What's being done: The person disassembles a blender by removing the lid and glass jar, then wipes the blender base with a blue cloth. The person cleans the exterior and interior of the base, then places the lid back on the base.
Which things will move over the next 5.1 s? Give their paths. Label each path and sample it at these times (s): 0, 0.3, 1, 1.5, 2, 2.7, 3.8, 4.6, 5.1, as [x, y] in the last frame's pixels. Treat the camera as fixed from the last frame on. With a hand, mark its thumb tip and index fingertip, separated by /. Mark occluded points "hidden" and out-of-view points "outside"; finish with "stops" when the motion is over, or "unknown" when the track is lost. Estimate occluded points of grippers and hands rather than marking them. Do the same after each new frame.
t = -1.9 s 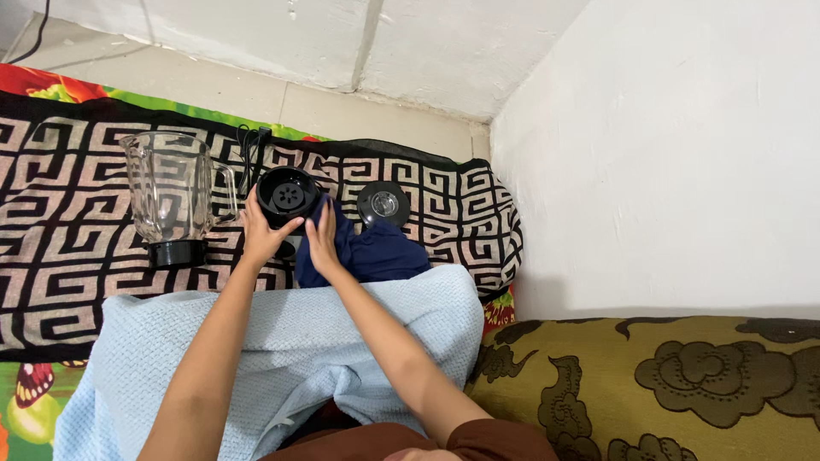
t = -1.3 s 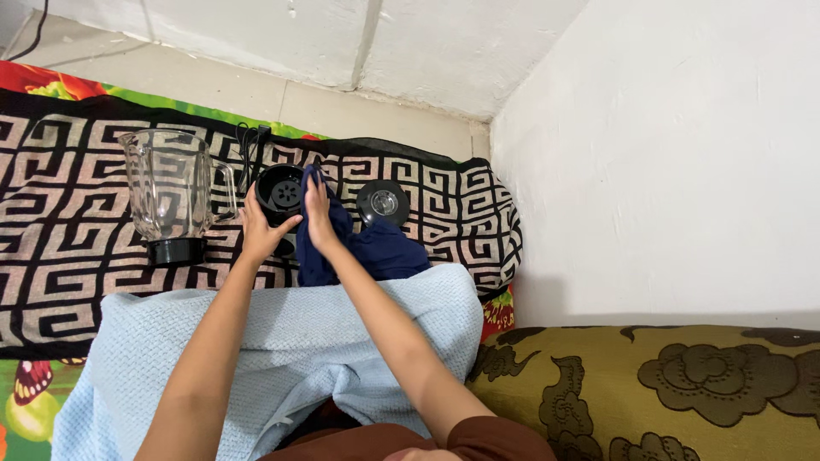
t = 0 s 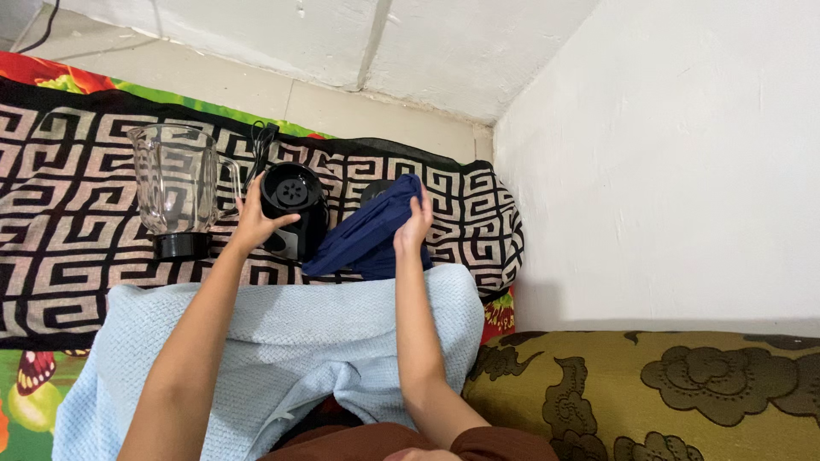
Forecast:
black blender base: [293, 206] [292, 206] [304, 214] [293, 223] [295, 212] [295, 210] [294, 206] stops
dark blue cloth: [372, 233] [384, 216] [391, 226] [359, 220] [385, 229] [381, 236] [374, 238] stops
left hand: [300, 219]/[263, 170] [297, 219]/[263, 171] [314, 236]/[278, 181] [292, 228]/[275, 192] [306, 231]/[260, 177] [304, 229]/[261, 177] [303, 227]/[260, 176] [311, 221]/[252, 175] [322, 207]/[264, 164]
right hand: [414, 198]/[418, 183] [434, 168]/[439, 153] [342, 167]/[343, 157] [264, 211]/[259, 196] [298, 161]/[299, 165] [325, 205]/[327, 192] [300, 237]/[321, 216] [310, 231]/[327, 212] [312, 241]/[324, 226]

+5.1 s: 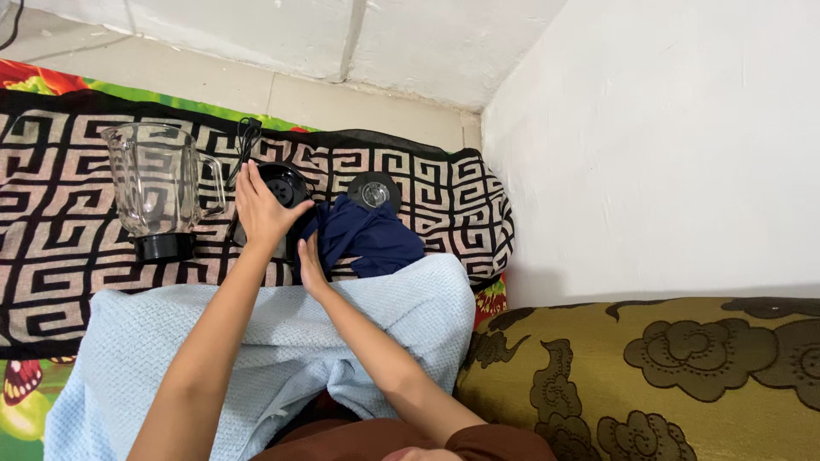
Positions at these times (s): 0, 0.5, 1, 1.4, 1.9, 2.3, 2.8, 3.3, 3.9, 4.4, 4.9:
black blender base: [282, 200] [262, 201] [271, 218] [271, 219] [277, 232] [281, 237] [282, 242] [283, 239] [285, 245] [285, 240] [291, 248]
left hand: [310, 204]/[248, 161] [280, 203]/[224, 167] [287, 232]/[244, 179] [287, 234]/[245, 181] [293, 261]/[256, 204] [307, 268]/[275, 218] [303, 272]/[270, 223] [315, 282]/[298, 234] [316, 282]/[298, 235] [317, 285]/[305, 232] [321, 286]/[306, 231]
right hand: [301, 239]/[313, 222] [269, 249]/[291, 217] [302, 192]/[289, 184] [307, 216]/[300, 198] [293, 186]/[273, 192] [284, 185]/[280, 187] [290, 199]/[264, 212] [282, 190]/[277, 196] [274, 207]/[263, 228] [264, 194]/[267, 203] [269, 211]/[263, 233]

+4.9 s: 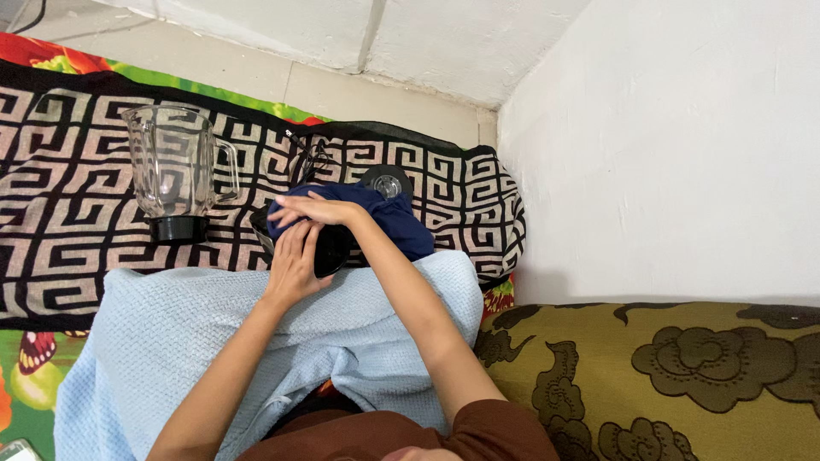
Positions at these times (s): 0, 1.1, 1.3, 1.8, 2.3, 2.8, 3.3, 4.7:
black blender base: [302, 237] [305, 231] [302, 227] [294, 215] [285, 199] [266, 191] [270, 190] [274, 196]
dark blue cloth: [382, 216] [386, 220] [383, 220] [372, 225] [368, 225] stops
left hand: [330, 276]/[318, 221] [332, 272]/[324, 217] [329, 267]/[320, 214] [312, 233]/[278, 177] [300, 192]/[261, 148] [283, 171]/[248, 139] [284, 171]/[248, 141] [286, 188]/[249, 147]
right hand: [282, 200]/[275, 221] [313, 177]/[293, 192] [333, 183]/[306, 193] [338, 219]/[328, 204] [301, 242]/[319, 220] [277, 211]/[290, 182] [272, 229]/[296, 201] [293, 190]/[301, 167]

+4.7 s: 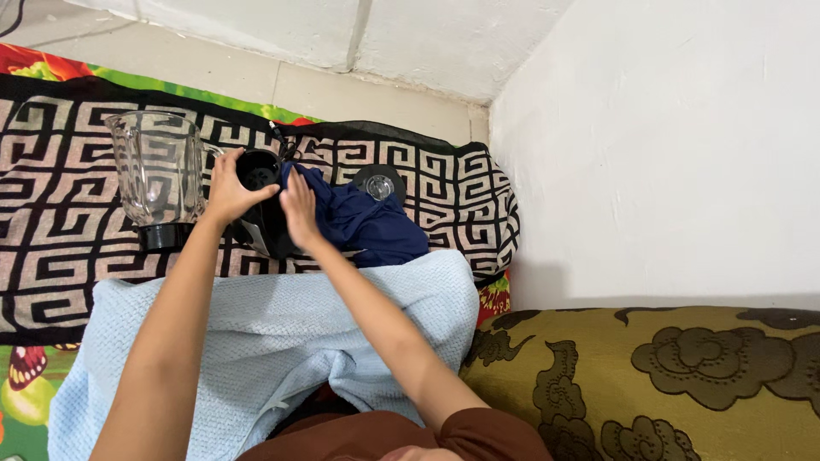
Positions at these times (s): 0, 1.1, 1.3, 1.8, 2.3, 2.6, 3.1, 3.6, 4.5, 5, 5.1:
black blender base: [264, 199] [284, 212] [284, 211] [284, 208] [284, 209] [285, 206] [287, 208] [278, 199] [276, 172] stops
dark blue cloth: [359, 222] [368, 221] [370, 220] [366, 221] [358, 225] [363, 225] [370, 227] [396, 237] [396, 248] [410, 241] [418, 240]
left hand: [276, 190]/[238, 149] [269, 183]/[250, 157] [264, 181]/[248, 156] [269, 181]/[243, 154] [259, 175]/[241, 155] [277, 183]/[240, 153] [305, 221]/[253, 164] [302, 204]/[239, 165] [310, 170]/[247, 144] [345, 178]/[334, 141] [361, 183]/[363, 158]
right hand: [283, 192]/[292, 168] [317, 180]/[299, 171] [309, 166]/[292, 164] [310, 213]/[319, 195] [281, 258]/[306, 231] [296, 246]/[307, 232] [386, 204]/[383, 194] [458, 218]/[455, 210] [456, 225]/[451, 216] [487, 215]/[481, 206] [504, 212]/[499, 205]

